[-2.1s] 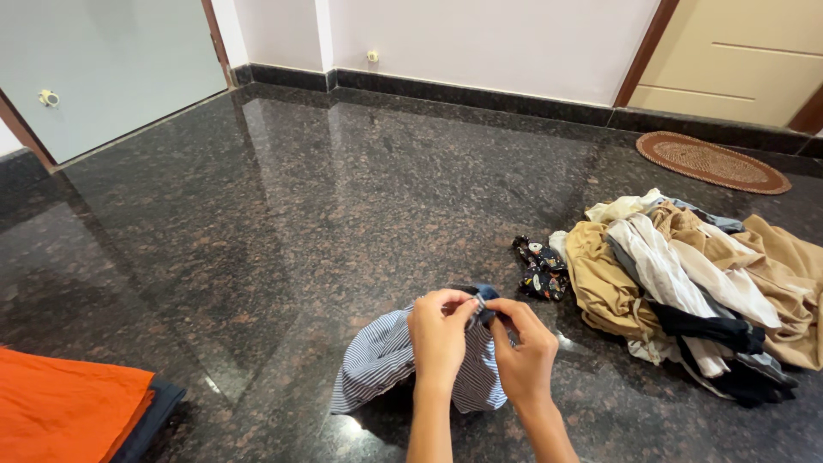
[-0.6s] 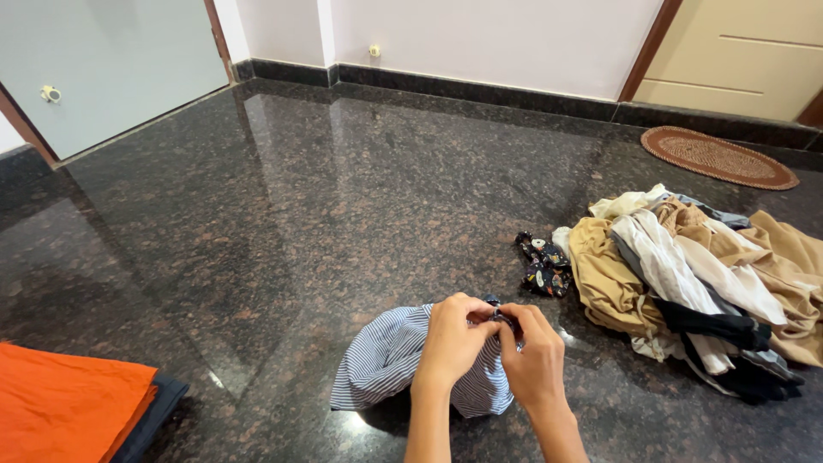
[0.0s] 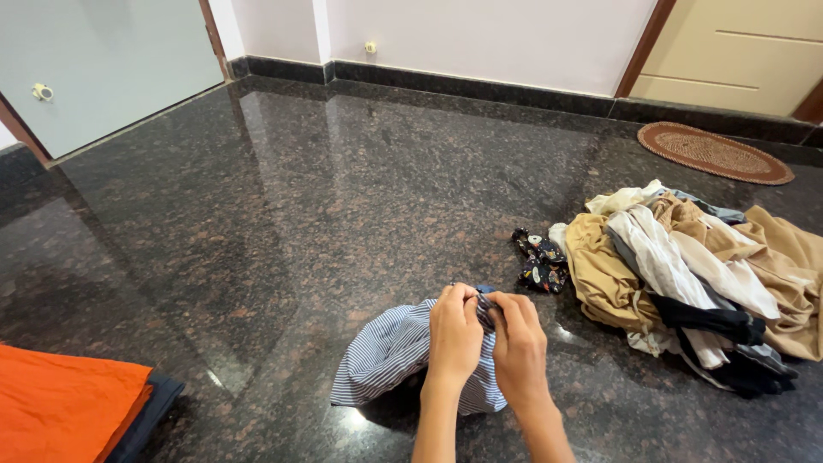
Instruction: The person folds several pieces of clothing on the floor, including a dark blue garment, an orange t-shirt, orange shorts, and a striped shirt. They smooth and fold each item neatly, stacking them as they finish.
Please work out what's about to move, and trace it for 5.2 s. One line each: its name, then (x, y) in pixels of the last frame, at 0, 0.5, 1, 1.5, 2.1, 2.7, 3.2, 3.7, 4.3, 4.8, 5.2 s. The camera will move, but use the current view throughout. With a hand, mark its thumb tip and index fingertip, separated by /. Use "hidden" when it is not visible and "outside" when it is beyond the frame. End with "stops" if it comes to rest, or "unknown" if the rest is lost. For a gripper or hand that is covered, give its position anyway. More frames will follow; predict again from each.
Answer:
blue and white striped shirt: (409, 351) (414, 354) (414, 356) (466, 369) (473, 348) (492, 332) (517, 343) (462, 382) (463, 404) (470, 389) (466, 405)
left hand: (474, 297)/(476, 298) (477, 296)/(478, 298) (496, 312)/(470, 292) (489, 318)/(457, 306) (461, 337)/(464, 327) (454, 302)/(440, 275) (505, 233)/(477, 190) (445, 399)/(412, 379) (419, 387)/(397, 375) (384, 341)/(380, 325) (410, 409)/(393, 396)
right hand: (498, 311)/(495, 297) (496, 310)/(496, 302) (504, 302)/(497, 303) (511, 307)/(511, 296) (542, 305)/(547, 284) (550, 306)/(545, 290) (555, 262)/(583, 222) (499, 398)/(508, 401) (502, 398)/(508, 398) (606, 409)/(596, 397) (529, 373)/(538, 366)

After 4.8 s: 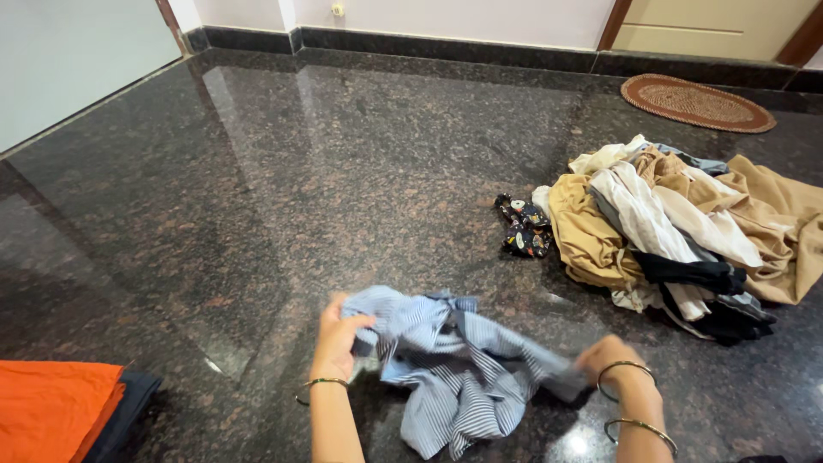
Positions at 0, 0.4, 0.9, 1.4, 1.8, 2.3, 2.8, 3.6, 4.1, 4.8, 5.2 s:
blue and white striped shirt: (457, 363) (454, 378) (461, 339) (464, 292) (489, 257) (571, 345) (469, 387) (469, 387) (433, 378) (415, 371) (410, 377)
left hand: (369, 321)/(364, 306) (401, 385)/(384, 374) (383, 321)/(382, 310) (360, 282)/(364, 265) (393, 188)/(383, 186) (398, 262)/(391, 286) (431, 305)/(432, 286) (440, 413)/(432, 416) (452, 376)/(438, 360) (454, 381)/(445, 362) (432, 362)/(441, 354)
right hand: (592, 370)/(582, 359) (517, 341)/(526, 334) (542, 311)/(547, 298) (535, 329)/(523, 308) (608, 223)/(602, 215) (676, 276)/(660, 259) (504, 304)/(504, 290) (474, 390)/(480, 392) (454, 342)/(447, 332) (453, 316)/(456, 319) (453, 349)/(461, 342)

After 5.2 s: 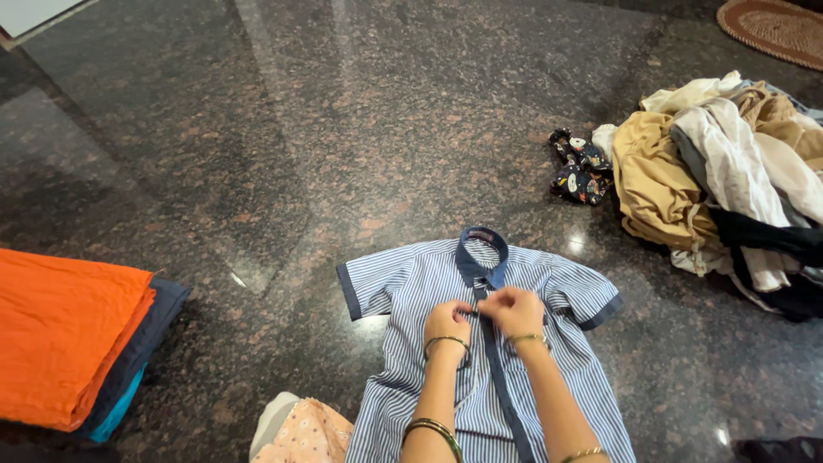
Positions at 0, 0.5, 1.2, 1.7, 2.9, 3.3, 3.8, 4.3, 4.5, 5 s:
blue and white striped shirt: (486, 363) (520, 374) (521, 379) (522, 379) (525, 382) (536, 385) (520, 381) stops
left hand: (456, 316)/(467, 309) (461, 310)/(463, 309) (471, 316)/(463, 315) (466, 310)/(461, 315) (469, 308)/(472, 313) (471, 303)/(473, 310) (471, 313)/(473, 312) stops
right hand: (481, 306)/(490, 300) (476, 321)/(483, 309) (480, 319)/(483, 325) (480, 319)/(482, 322) (479, 318)/(482, 317) (481, 315)/(484, 317) (488, 316)/(482, 311) (481, 317)/(482, 314) (480, 320)/(481, 316) (478, 324)/(483, 317)

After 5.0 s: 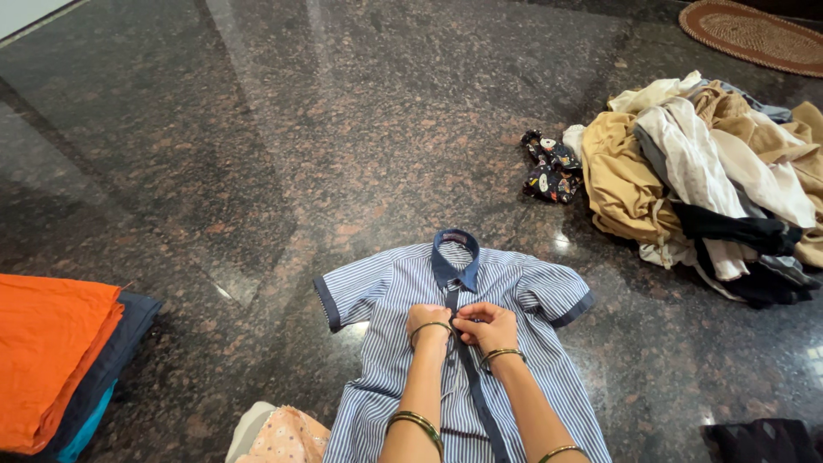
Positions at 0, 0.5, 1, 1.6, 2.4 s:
blue and white striped shirt: (463, 368) (463, 370) (465, 369) (476, 324) (478, 293)
left hand: (447, 310)/(444, 311) (448, 311)/(445, 315) (430, 304)/(410, 297) (450, 316)/(445, 261) (445, 332)/(447, 331)
right hand: (458, 322)/(462, 315) (457, 322)/(463, 317) (469, 313)/(472, 309) (509, 280)/(520, 262) (508, 325)/(508, 324)

